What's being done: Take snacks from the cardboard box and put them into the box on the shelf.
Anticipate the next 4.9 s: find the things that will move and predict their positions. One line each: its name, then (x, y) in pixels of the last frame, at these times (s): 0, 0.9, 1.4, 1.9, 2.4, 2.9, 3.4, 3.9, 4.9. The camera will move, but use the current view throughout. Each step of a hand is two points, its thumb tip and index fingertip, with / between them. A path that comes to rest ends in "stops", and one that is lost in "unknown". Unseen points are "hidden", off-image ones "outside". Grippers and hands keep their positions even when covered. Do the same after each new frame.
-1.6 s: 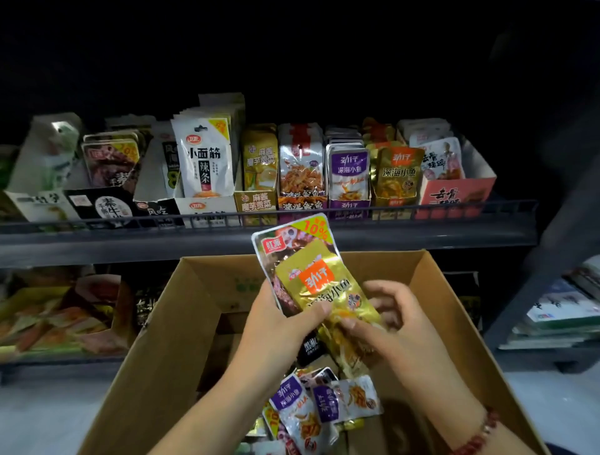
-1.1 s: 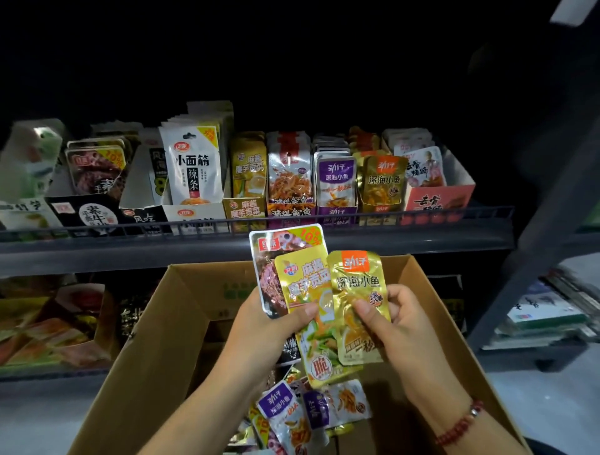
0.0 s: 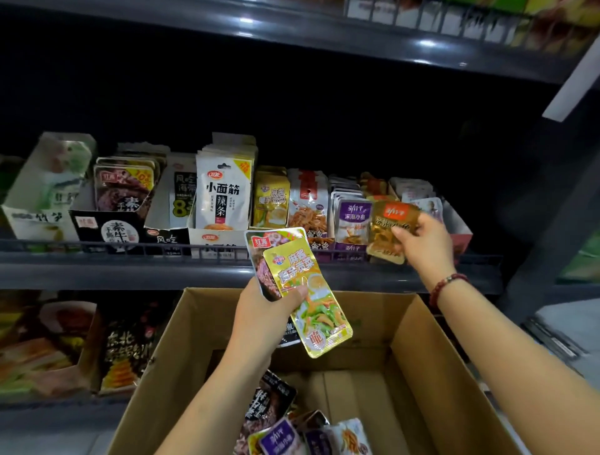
yellow konjac snack packet: (307, 296) (323, 305) (327, 307) (333, 296) (295, 176) (272, 201) stops
black vegetarian steak packet: (269, 272) (283, 278) (289, 281) (287, 283) (263, 281) (253, 275) (279, 282) (271, 281) (114, 174)
left hand: (305, 286)/(295, 273) (319, 291)/(311, 277) (326, 295)/(317, 280) (313, 289)/(308, 275) (257, 280)/(257, 268) (248, 275)/(250, 266) (274, 280)/(276, 271) (246, 270)/(254, 263) (118, 259)/(111, 214)
right hand: (391, 224)/(397, 225) (404, 222)/(406, 217) (385, 246)/(386, 235) (336, 267)/(342, 271) (309, 170)/(311, 166) (283, 203)/(287, 194) (297, 273)/(293, 264) (291, 264)/(289, 261) (132, 162)/(132, 170)

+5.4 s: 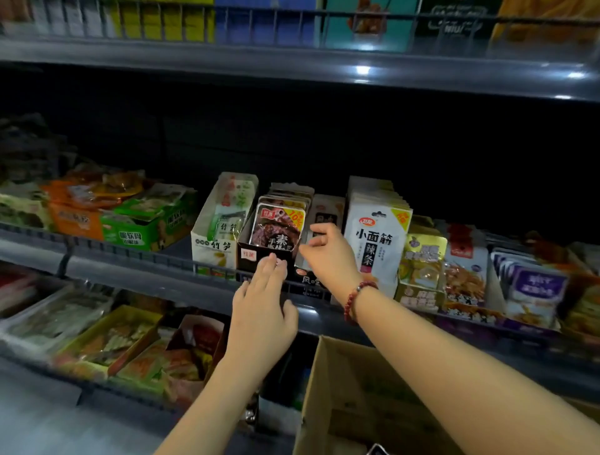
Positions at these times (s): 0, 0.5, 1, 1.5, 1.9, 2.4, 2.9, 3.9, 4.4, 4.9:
gold fish snack packet: hidden hidden hidden hidden hidden outside outside outside outside (598, 356)
black vegetarian steak packet: outside outside outside outside outside outside outside outside (547, 442) (513, 379)
left hand: (289, 295)/(285, 253) outside outside outside outside outside outside outside outside/(568, 452) (542, 377)/(531, 370)
right hand: (301, 242)/(310, 223) outside outside outside outside outside outside outside outside outside

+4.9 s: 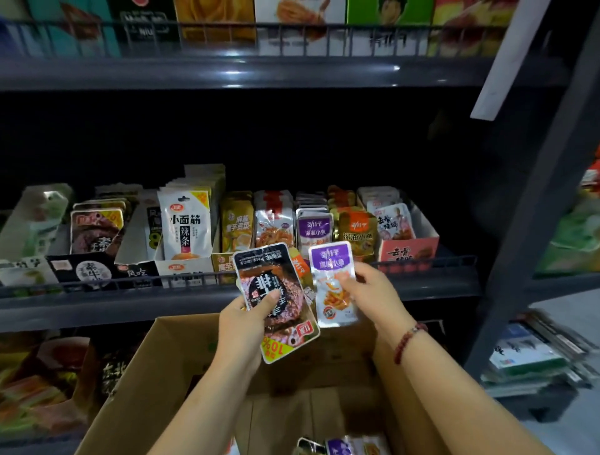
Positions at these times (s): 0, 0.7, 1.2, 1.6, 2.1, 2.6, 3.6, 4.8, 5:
purple and white fish snack packet: (334, 283) (315, 240) stops
gold fish snack packet: (301, 267) (283, 259) (317, 280) (334, 283) (359, 245) (354, 234) stops
yellow konjac snack packet: hidden (297, 278) (319, 309) (332, 314) (313, 285) (320, 286) (307, 268) (235, 225) (232, 223)
black vegetarian steak packet: (276, 300) (261, 295) (278, 309) (288, 321) (280, 311) (288, 311) (277, 302) (212, 293) (215, 291)
left hand: (280, 292)/(278, 290) (261, 287)/(260, 284) (276, 303)/(280, 295) (287, 316)/(287, 305) (280, 302)/(275, 293) (288, 300)/(283, 293) (275, 293)/(274, 283) (207, 283)/(202, 278) (207, 280)/(205, 276)
right hand: (340, 270)/(333, 273) (323, 243)/(325, 247) (308, 277)/(307, 283) (339, 286)/(336, 276) (386, 237)/(383, 230) (368, 221)/(360, 217) (309, 269)/(308, 262) (237, 228)/(246, 213) (229, 227)/(239, 216)

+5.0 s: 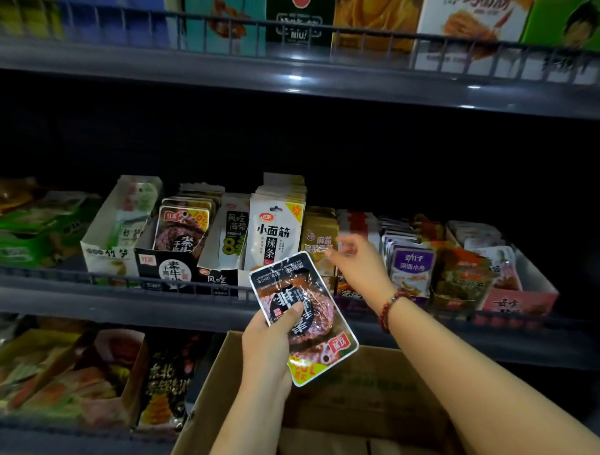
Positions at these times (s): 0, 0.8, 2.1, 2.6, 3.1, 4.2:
black vegetarian steak packet: (304, 317) (201, 245) (177, 229) stops
left hand: (303, 305)/(299, 299) (178, 270)/(174, 265) (212, 303)/(224, 283) (351, 444)/(376, 447) outside outside
right hand: (325, 247)/(332, 236) (225, 228)/(230, 223) (231, 287)/(227, 263) outside/(421, 432) outside outside

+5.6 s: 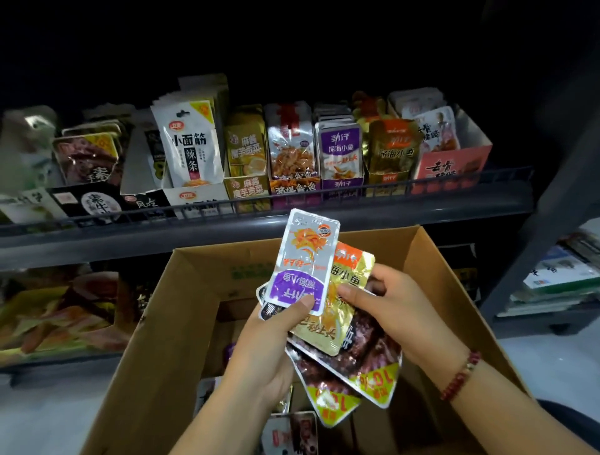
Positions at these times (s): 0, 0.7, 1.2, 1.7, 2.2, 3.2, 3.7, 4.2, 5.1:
purple and white fish snack packet: (304, 262) (313, 280) (353, 205) (347, 137) (337, 152) stops
gold fish snack packet: (336, 298) (331, 322) (289, 244) (281, 223) (282, 220) (288, 208) (332, 196) (408, 153) (388, 150)
pair of black vegetarian steak packets: (345, 356) (316, 365) (297, 285) (288, 253) (290, 250) (288, 243) (313, 238) (318, 235) (319, 233)
left hand: (316, 302)/(311, 285) (310, 306)/(295, 281) (273, 244)/(260, 234) (266, 224)/(251, 222) (266, 221)/(251, 217) (271, 214)/(267, 206) (317, 237)/(299, 213) stops
right hand: (334, 288)/(337, 278) (304, 286)/(300, 249) (343, 192)/(351, 187) (353, 129)/(354, 129) (342, 139)/(348, 117) (287, 206)/(293, 197) (346, 192)/(348, 196) (413, 153)/(420, 140) (381, 152)/(389, 150)

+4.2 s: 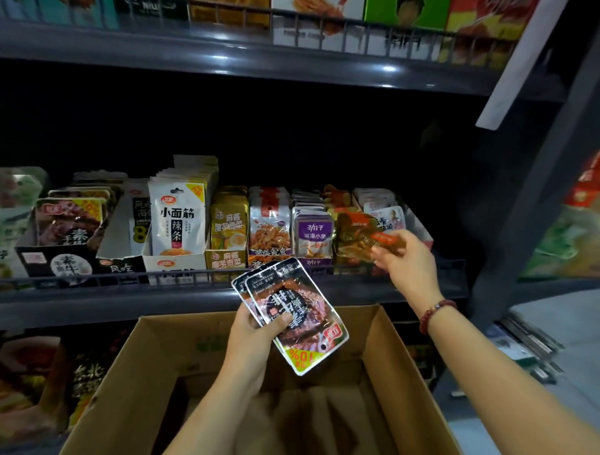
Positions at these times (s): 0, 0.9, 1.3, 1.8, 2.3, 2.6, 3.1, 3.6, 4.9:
gold fish snack packet: (369, 246) (353, 239) stops
right hand: (373, 246)/(378, 236) (347, 240)/(354, 238) (350, 237)/(353, 232) (349, 243)/(356, 241) (361, 237)/(366, 241) (361, 237)/(374, 245) (356, 247)/(366, 244) (352, 234)/(366, 220) (347, 250)/(337, 202)

